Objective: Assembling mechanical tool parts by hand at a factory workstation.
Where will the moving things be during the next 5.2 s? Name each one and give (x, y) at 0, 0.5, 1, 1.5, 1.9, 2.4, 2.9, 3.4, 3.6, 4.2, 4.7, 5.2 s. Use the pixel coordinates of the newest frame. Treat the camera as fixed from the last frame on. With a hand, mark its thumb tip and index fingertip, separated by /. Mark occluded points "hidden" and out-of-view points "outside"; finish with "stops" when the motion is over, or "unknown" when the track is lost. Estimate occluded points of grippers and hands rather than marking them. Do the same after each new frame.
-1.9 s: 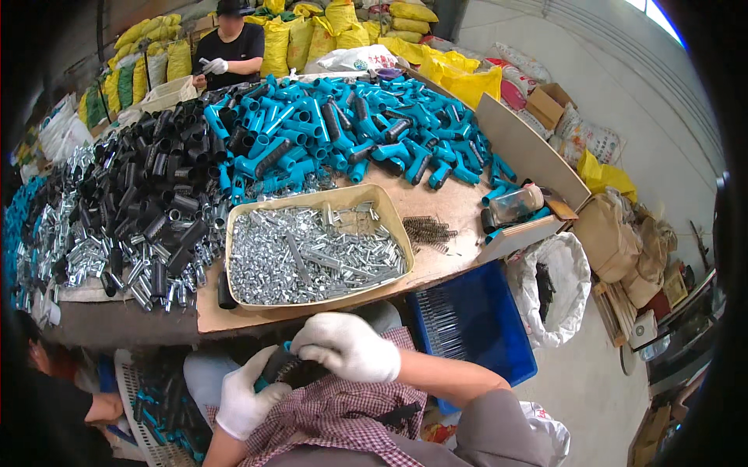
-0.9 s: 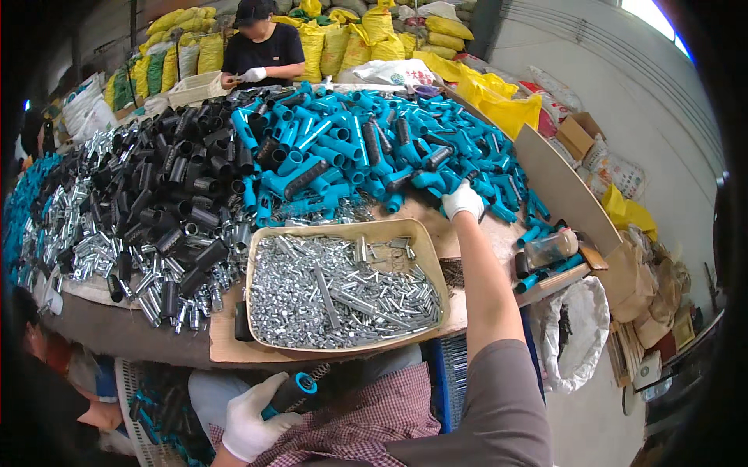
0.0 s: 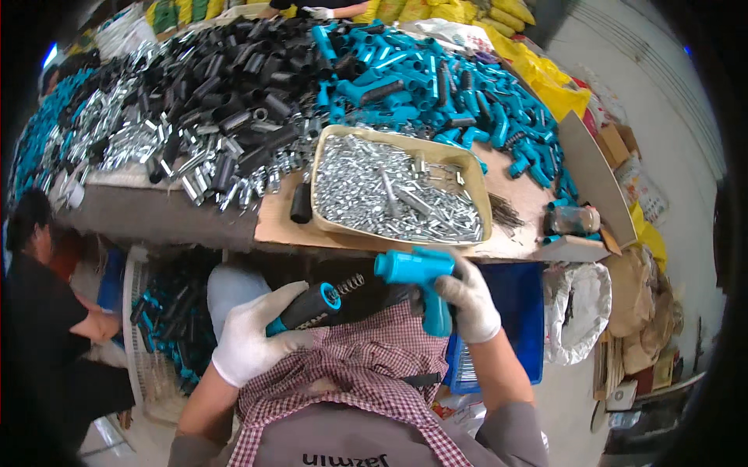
teal barrel housing with black grip: (304, 309) (303, 342) (304, 361) (301, 356) (282, 345) (306, 365) (267, 327) (314, 317) (333, 317) (330, 324) (337, 322) (346, 330)
teal pistol-grip handle: (421, 278) (370, 333) (368, 334) (376, 333) (344, 324) (358, 354) (311, 294) (362, 356) (356, 356) (381, 338) (402, 322) (397, 326)
small metal nozzle tip: hidden hidden hidden hidden hidden hidden hidden hidden (229, 201) (230, 224) (256, 294) (275, 316)
left hand: (316, 343)/(296, 287) (298, 370)/(297, 324) (297, 389)/(312, 352) (288, 374)/(286, 342) (291, 357)/(284, 334) (297, 374)/(299, 357) (286, 344)/(279, 326) (258, 240)/(253, 223) (231, 218)/(222, 206) (231, 228)/(226, 217) (253, 291)/(257, 289) (281, 334)/(279, 312)
right hand: (437, 283)/(418, 253) (371, 345)/(345, 326) (374, 358)/(345, 347) (414, 266)/(375, 243) (385, 270)/(355, 255) (356, 308)/(328, 295) (329, 344)/(320, 319) (307, 326)/(304, 315) (318, 327)/(313, 311) (312, 331)/(304, 292) (312, 329)/(305, 295) (315, 340)/(311, 315)

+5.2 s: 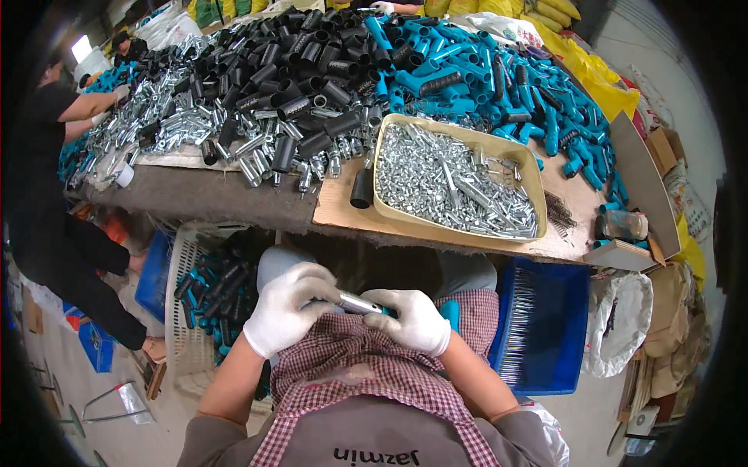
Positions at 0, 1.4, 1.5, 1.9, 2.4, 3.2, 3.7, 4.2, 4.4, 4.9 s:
teal barrel housing with black grip: (397, 315) (404, 312) (405, 311) (404, 315) (365, 319) (387, 311) hidden hidden hidden (224, 287)
teal pistol-grip handle: (449, 315) (468, 307) (470, 306) (471, 306) (313, 338) (370, 310) (385, 301) (321, 304) (286, 304) (181, 298)
small metal nozzle tip: (330, 295) (331, 290) (332, 290) (330, 295) (450, 284) hidden hidden hidden hidden (256, 279)
left hand: (333, 314)/(334, 291) (339, 315)/(341, 290) (338, 307)/(340, 282) (338, 306)/(339, 288) (315, 354)/(330, 315) (374, 321)/(370, 301) (390, 310)/(379, 291) (384, 308)/(381, 301) (386, 304)/(383, 298) (180, 329)/(170, 301)
right hand: (366, 322)/(364, 298) (372, 318)/(372, 295) (372, 317)/(374, 294) (374, 317)/(376, 294) (470, 255)/(455, 267) (382, 305)/(379, 298) (377, 263)/(375, 258) (377, 276)/(375, 266) (378, 277)/(378, 269) (420, 292)/(415, 281)

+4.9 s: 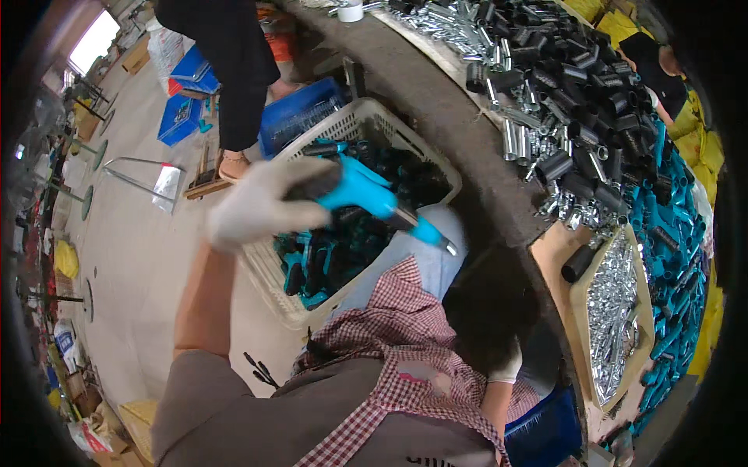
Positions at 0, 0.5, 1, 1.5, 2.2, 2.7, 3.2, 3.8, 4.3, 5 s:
teal pistol-grip handle: (348, 187) (300, 194) hidden hidden hidden hidden hidden hidden hidden hidden
wide steel sleeve tube: hidden hidden hidden hidden (491, 143) (509, 243) (499, 300) (491, 289) (497, 282) (516, 290)
slim slotted steel tube: hidden hidden hidden hidden (604, 170) (542, 287) (547, 312) (485, 330) (490, 330) (512, 339)
left hand: (320, 218)/(327, 174) (300, 202)/(293, 192) (459, 174)/(468, 159) (483, 149)/(492, 130) (479, 142)/(487, 131) (504, 233)/(510, 231) (500, 313)/(502, 296) (493, 314)/(506, 268) (504, 299)/(511, 248) (528, 302)/(528, 252)
right hand: (489, 342)/(494, 330) (491, 336)/(489, 328) (533, 287)/(534, 274) (539, 208)/(538, 198) (620, 182)/(621, 177) (546, 312)/(563, 296) (566, 334)/(575, 287) (625, 253)/(628, 248) (611, 242)/(617, 226) (527, 368)/(522, 347)

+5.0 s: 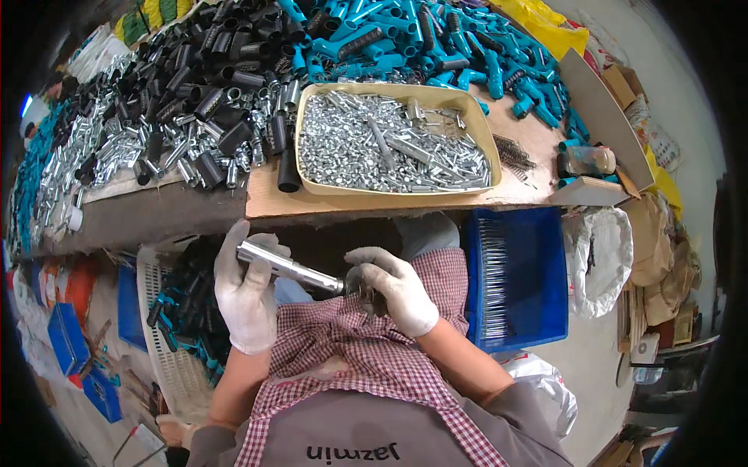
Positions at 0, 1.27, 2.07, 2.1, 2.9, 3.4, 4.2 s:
wide steel sleeve tube: (259, 256) (353, 296) (363, 274) (360, 272) (317, 276) (324, 298) (339, 307)
slim slotted steel tube: (311, 277) (326, 306) (334, 295) (331, 295) (291, 302) (289, 316) (304, 324)
thin steel firing pin rod: hidden (490, 260) (414, 274) (397, 281) (344, 301) (384, 275) (379, 289)
left hand: (263, 255)/(245, 223) (339, 314)/(337, 289) (345, 305)/(342, 276) (345, 306)/(341, 273) (308, 305)/(302, 277) (309, 325)/(303, 298) (324, 331)/(326, 302)
right hand: (365, 267)/(349, 259) (490, 267)/(486, 260) (444, 268)/(439, 258) (417, 280)/(411, 268) (351, 306)/(350, 297) (408, 274)/(404, 266) (383, 298)/(380, 286)

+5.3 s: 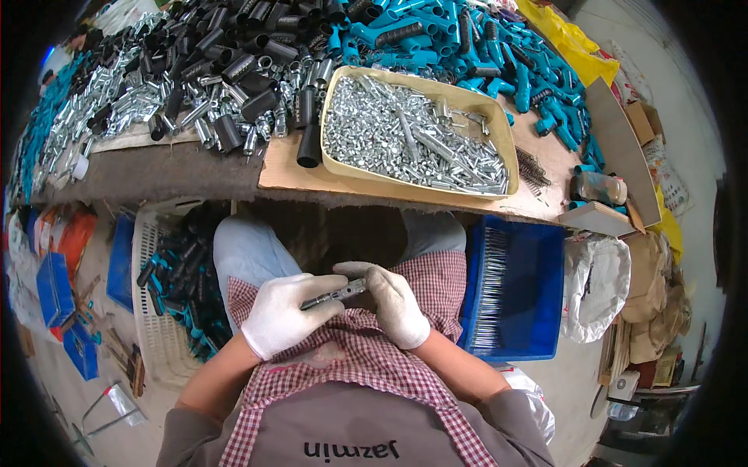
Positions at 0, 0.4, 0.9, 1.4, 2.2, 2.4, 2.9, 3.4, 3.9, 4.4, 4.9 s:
wide steel sleeve tube: (351, 288) (330, 273) (338, 274) (343, 264) (333, 265) (348, 275) (336, 288) (325, 319) (325, 322) hidden hidden
slim slotted steel tube: (319, 300) (296, 287) (304, 287) (308, 279) (294, 281) (305, 291) (294, 303) (311, 323) (311, 326) (322, 323) hidden
teal slotted barrel housing: hidden hidden hidden hidden (478, 110) (476, 123) (400, 277) (363, 312) (362, 315) (356, 311) (353, 310)
left hand: (336, 309)/(337, 285) (311, 296)/(310, 272) (319, 300)/(319, 278) (326, 285)/(323, 262) (313, 291)/(310, 264) (326, 301)/(324, 272) (316, 313)/(314, 279) (342, 338)/(347, 299) (344, 340)/(345, 305) (358, 338)/(360, 294) (375, 328)/(375, 289)
right hand: (370, 274)/(339, 271) (461, 209)/(442, 203) (506, 106)/(507, 106) (440, 44)/(441, 42) (480, 91)/(492, 81) (466, 131)/(472, 117) (415, 295)/(401, 266) (374, 319)/(362, 295) (375, 321)/(355, 288) (371, 319)/(356, 278) (369, 310)/(358, 281)

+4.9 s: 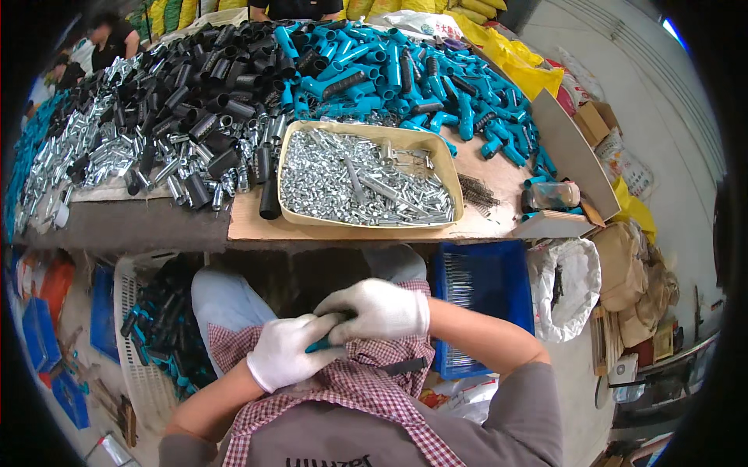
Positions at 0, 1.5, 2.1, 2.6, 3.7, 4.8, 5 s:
teal slotted barrel housing: (323, 342) (301, 347) (299, 341) (312, 344) (296, 310) (299, 328) (293, 330)
left hand: (345, 356)/(340, 321) (311, 366)/(304, 340) (313, 355)/(306, 326) (319, 358)/(312, 337) (289, 337)/(279, 300) (305, 344)/(294, 291) (307, 344)/(292, 291)
right hand: (335, 340)/(324, 316) (305, 324)/(301, 317) (324, 339)/(312, 333) (324, 344)/(329, 325) (340, 206)/(336, 204) (328, 335)/(310, 310) (323, 331)/(304, 312)

